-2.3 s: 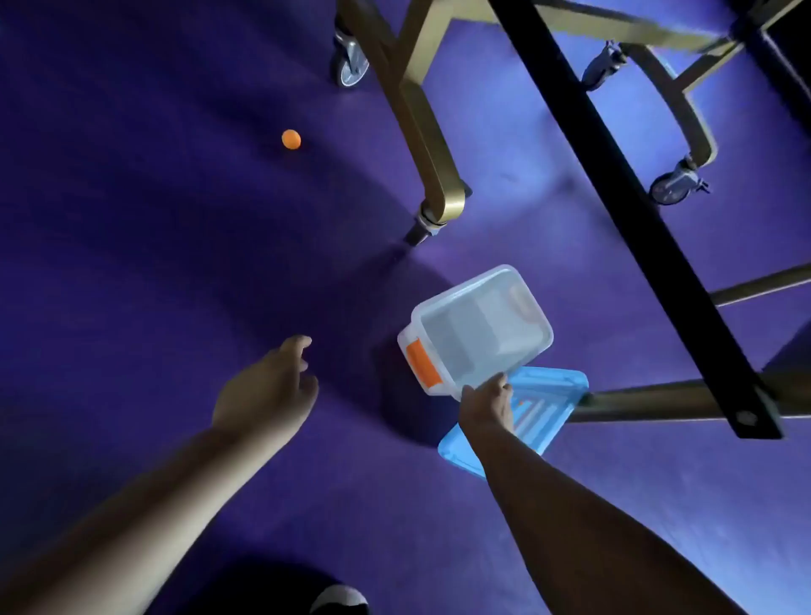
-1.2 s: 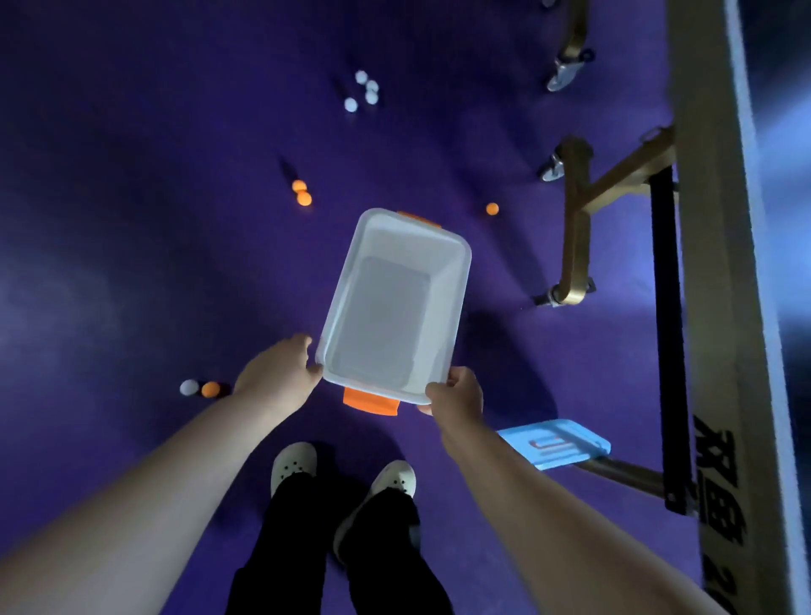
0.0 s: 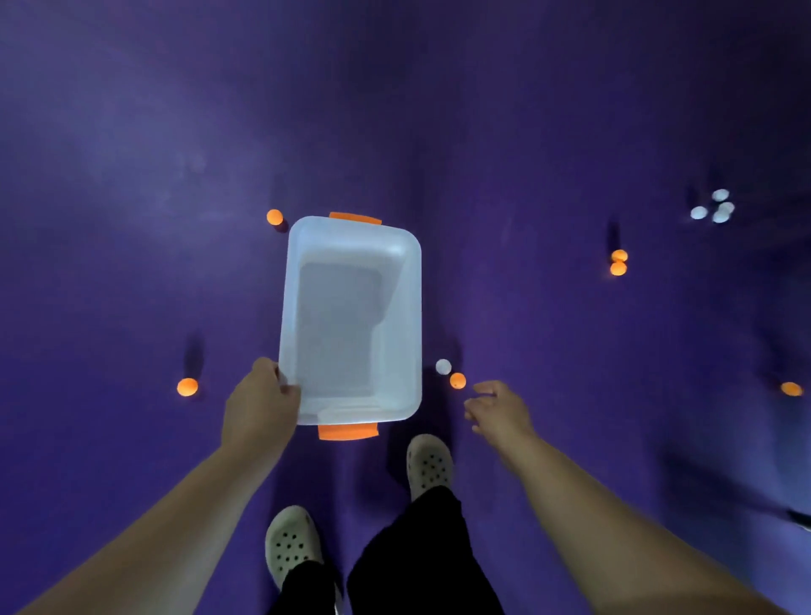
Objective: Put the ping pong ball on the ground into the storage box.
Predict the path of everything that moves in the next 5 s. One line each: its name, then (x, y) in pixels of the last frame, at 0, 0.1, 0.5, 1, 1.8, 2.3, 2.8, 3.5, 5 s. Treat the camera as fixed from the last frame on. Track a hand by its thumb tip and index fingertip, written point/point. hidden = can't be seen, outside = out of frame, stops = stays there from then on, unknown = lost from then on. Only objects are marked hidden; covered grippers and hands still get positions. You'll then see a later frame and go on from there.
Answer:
white storage box with orange latches: (351, 321) (351, 323) (365, 305) (380, 292) (342, 320) (305, 313) (280, 337) (293, 320) (375, 242)
orange ping pong ball: (457, 380) (457, 380) (457, 380) (462, 375) (367, 320) (317, 331) (278, 378) (278, 357) hidden
white ping pong ball: (444, 366) (444, 366) (444, 366) (444, 366) (354, 307) (299, 302) (261, 313) (278, 343) (364, 262)
orange ping pong ball: (188, 387) (188, 387) (188, 387) (188, 387) (188, 387) (188, 386) (189, 386) (257, 296) hidden
orange ping pong ball: (275, 217) (275, 217) (275, 217) (275, 217) (275, 217) (275, 217) (275, 217) (275, 217) (372, 246)
left hand: (279, 384)/(277, 390) (290, 379)/(286, 384) (321, 345)/(319, 343) (330, 311)/(325, 313) (299, 336)/(293, 335) (249, 341)/(251, 351) (180, 403)/(179, 374) (257, 310)/(249, 291) (337, 200)/(327, 167)
right hand: (471, 404)/(472, 388) (461, 392)/(458, 380) (459, 371)/(457, 365) (461, 382)/(458, 372) (349, 329)/(352, 299) (343, 313)/(349, 306) (310, 330)/(313, 322) (324, 319)/(327, 312) (422, 251)/(426, 241)

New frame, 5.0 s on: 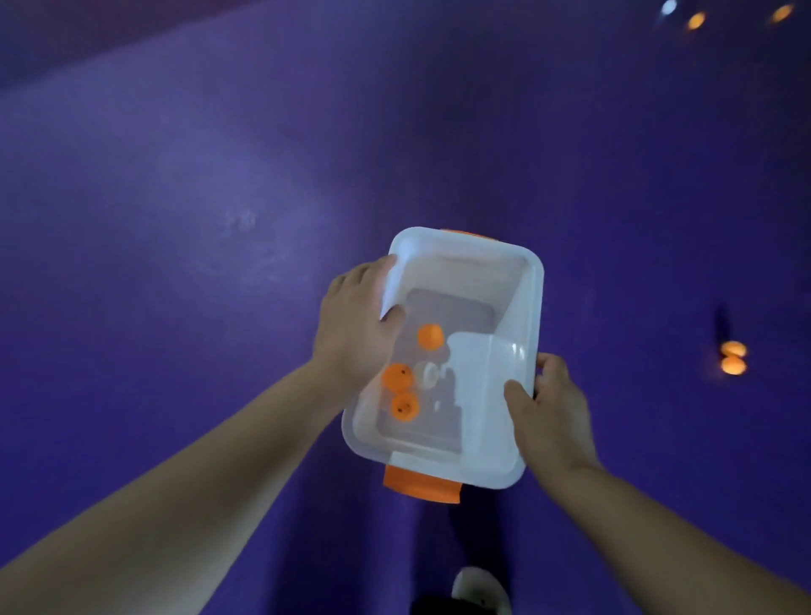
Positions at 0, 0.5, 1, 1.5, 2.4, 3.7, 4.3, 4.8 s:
white storage box with orange latches: (446, 359) hidden hidden hidden outside outside outside outside
white ping pong ball: (426, 374) hidden hidden outside outside outside outside outside
orange ping pong ball: (431, 336) (781, 290) hidden hidden hidden hidden hidden hidden
orange ping pong ball: (734, 365) (734, 365) (734, 365) (734, 365) (734, 365) (734, 365) (731, 367) outside
orange ping pong ball: (734, 349) (734, 349) (734, 349) (734, 349) (734, 349) (734, 349) (734, 349) (770, 349)

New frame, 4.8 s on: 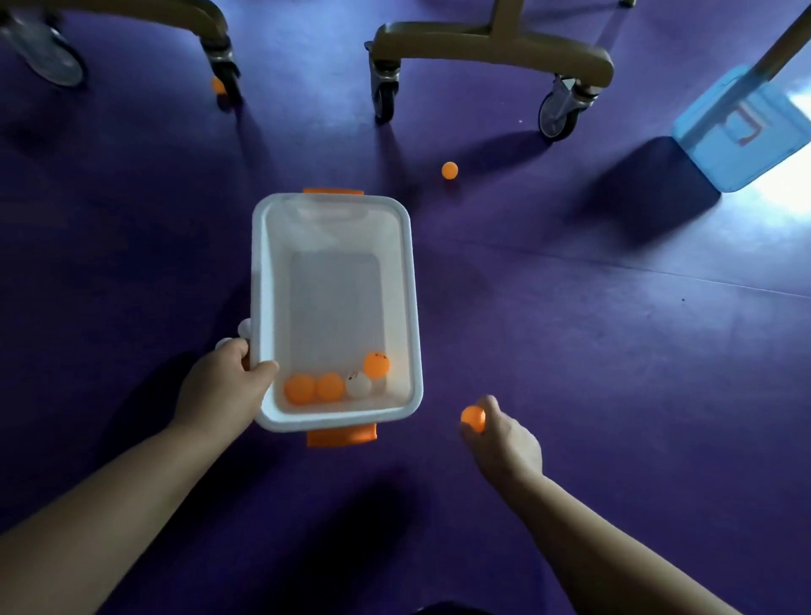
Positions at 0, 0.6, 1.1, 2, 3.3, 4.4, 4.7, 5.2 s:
white storage box with orange latches: (336, 311) (236, 335) (8, 392) (18, 430) (17, 433) (192, 257) (271, 135) (361, 144)
white ping pong ball: (359, 385) (254, 417) (76, 460) (85, 484) (87, 486) (240, 329) (315, 222) (386, 198)
orange ping pong ball: (427, 388) (258, 293) hidden hidden hidden hidden hidden hidden
orange ping pong ball: (473, 417) (238, 384) hidden hidden hidden hidden hidden hidden
left hand: (269, 361)/(262, 375) (153, 367)/(153, 373) outside outside outside (127, 302)/(125, 307) (192, 167)/(183, 172) (315, 169)/(307, 181)
right hand: (465, 415)/(482, 411) (252, 297)/(254, 252) (258, 311)/(249, 312) (254, 342)/(260, 324) (245, 338)/(231, 332) (209, 193)/(208, 153) (369, 95)/(346, 71) (451, 165)/(450, 156)

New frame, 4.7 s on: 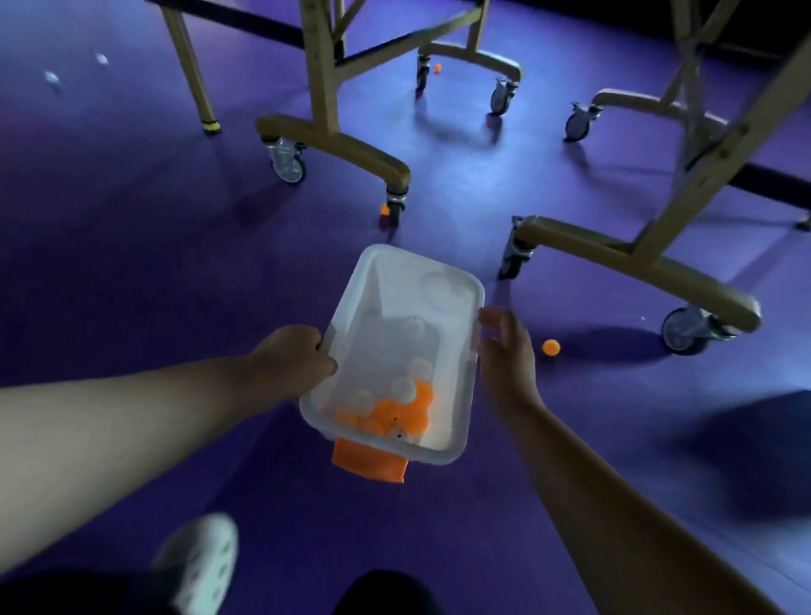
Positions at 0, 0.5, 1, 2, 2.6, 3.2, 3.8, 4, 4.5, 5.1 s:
white storage box with orange latches: (395, 355) (469, 336) (466, 317) (430, 291) (293, 285) (240, 230) (224, 198) (230, 194) (253, 190) (252, 191)
white ping pong ball: (399, 437) (474, 391) (468, 360) hidden hidden hidden hidden hidden hidden hidden
orange ping pong ball: (551, 347) (551, 347) (549, 344) (417, 293) (298, 294) (240, 245) hidden hidden hidden hidden
orange ping pong ball: (384, 209) (384, 209) (384, 209) (384, 209) (384, 209) (384, 209) (384, 209) (384, 209) (368, 206) (347, 202)
left hand: (331, 362)/(323, 370) (424, 345)/(414, 351) (431, 327)/(425, 333) (368, 302)/(365, 305) (233, 282)/(239, 265) (196, 234)/(211, 223) (203, 209)/(214, 204) (214, 209)/(215, 200) (242, 207)/(237, 196) (245, 211)/(237, 197)
right hand: (483, 345)/(473, 314) (547, 375)/(548, 362) (534, 355)/(532, 333) (481, 325)/(480, 287) (335, 309)/(327, 283) (266, 244)/(276, 221) (308, 200)/(313, 201) (336, 217)/(333, 215) (356, 205)/(356, 201) (330, 196)/(338, 191)

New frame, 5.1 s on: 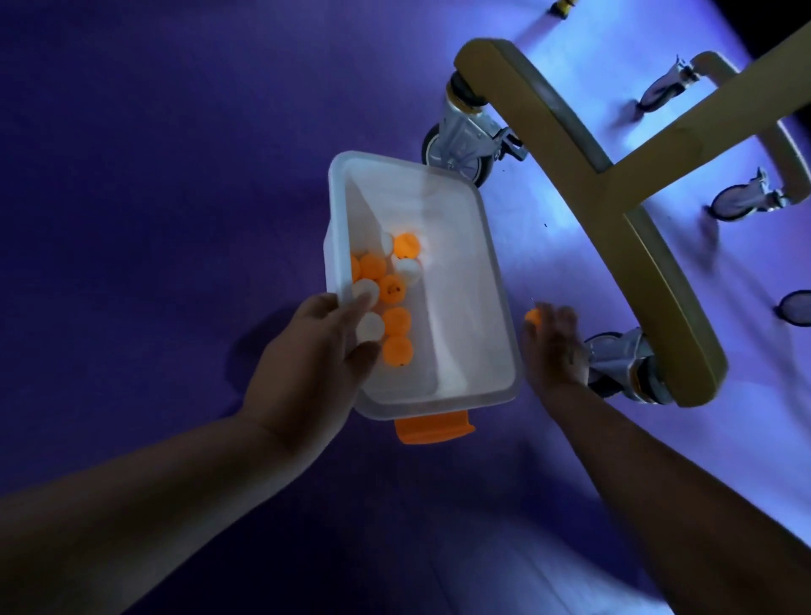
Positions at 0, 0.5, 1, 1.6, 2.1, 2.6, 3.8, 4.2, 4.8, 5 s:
white storage box with orange latches: (422, 287) (326, 316) hidden hidden hidden hidden hidden hidden hidden hidden
orange ping pong ball: (533, 317) (338, 285) hidden hidden hidden hidden hidden hidden hidden hidden
left hand: (376, 333)/(373, 271) (222, 343)/(240, 253) unknown
right hand: (530, 316)/(543, 305) (338, 270)/(347, 200) unknown

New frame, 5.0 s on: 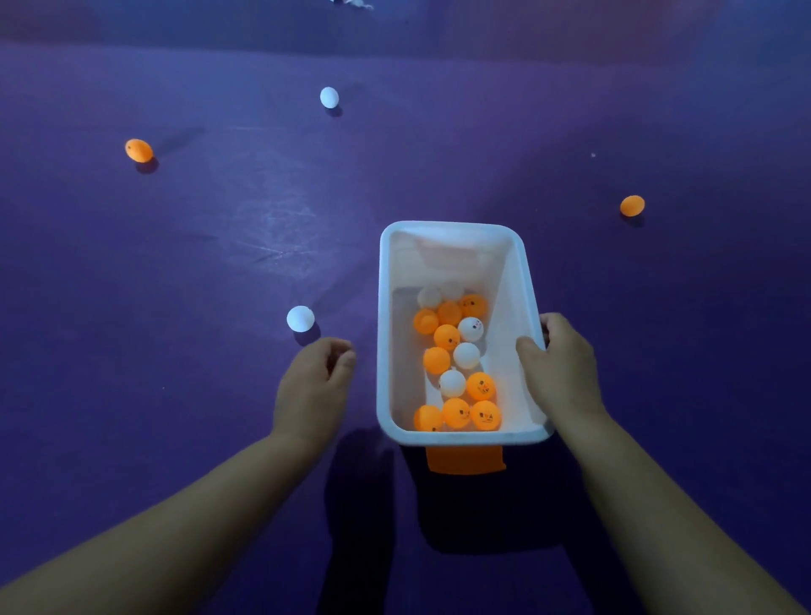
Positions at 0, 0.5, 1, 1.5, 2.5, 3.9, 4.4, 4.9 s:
white storage box with orange latches: (461, 335) (462, 334) (460, 336) (471, 259) (328, 41) (397, 73) (438, 49) (491, 4)
orange ping pong ball: hidden hidden hidden (417, 210) (292, 81) hidden hidden hidden
white ping pong ball: (300, 318) (301, 317) (336, 275) (411, 284) (319, 114) hidden hidden hidden
left hand: (349, 354)/(358, 353) (302, 341)/(308, 347) (347, 278)/(330, 259) (417, 215)/(434, 179) (226, 30)/(233, 30) (327, 87)/(331, 75) outside (445, 2)/outside
right hand: (523, 333)/(527, 326) (523, 332)/(525, 325) (524, 333)/(525, 325) (552, 254)/(547, 255) (387, 24)/(386, 29) (433, 61)/(435, 59) (478, 38)/(479, 37) (536, 2)/(542, 6)

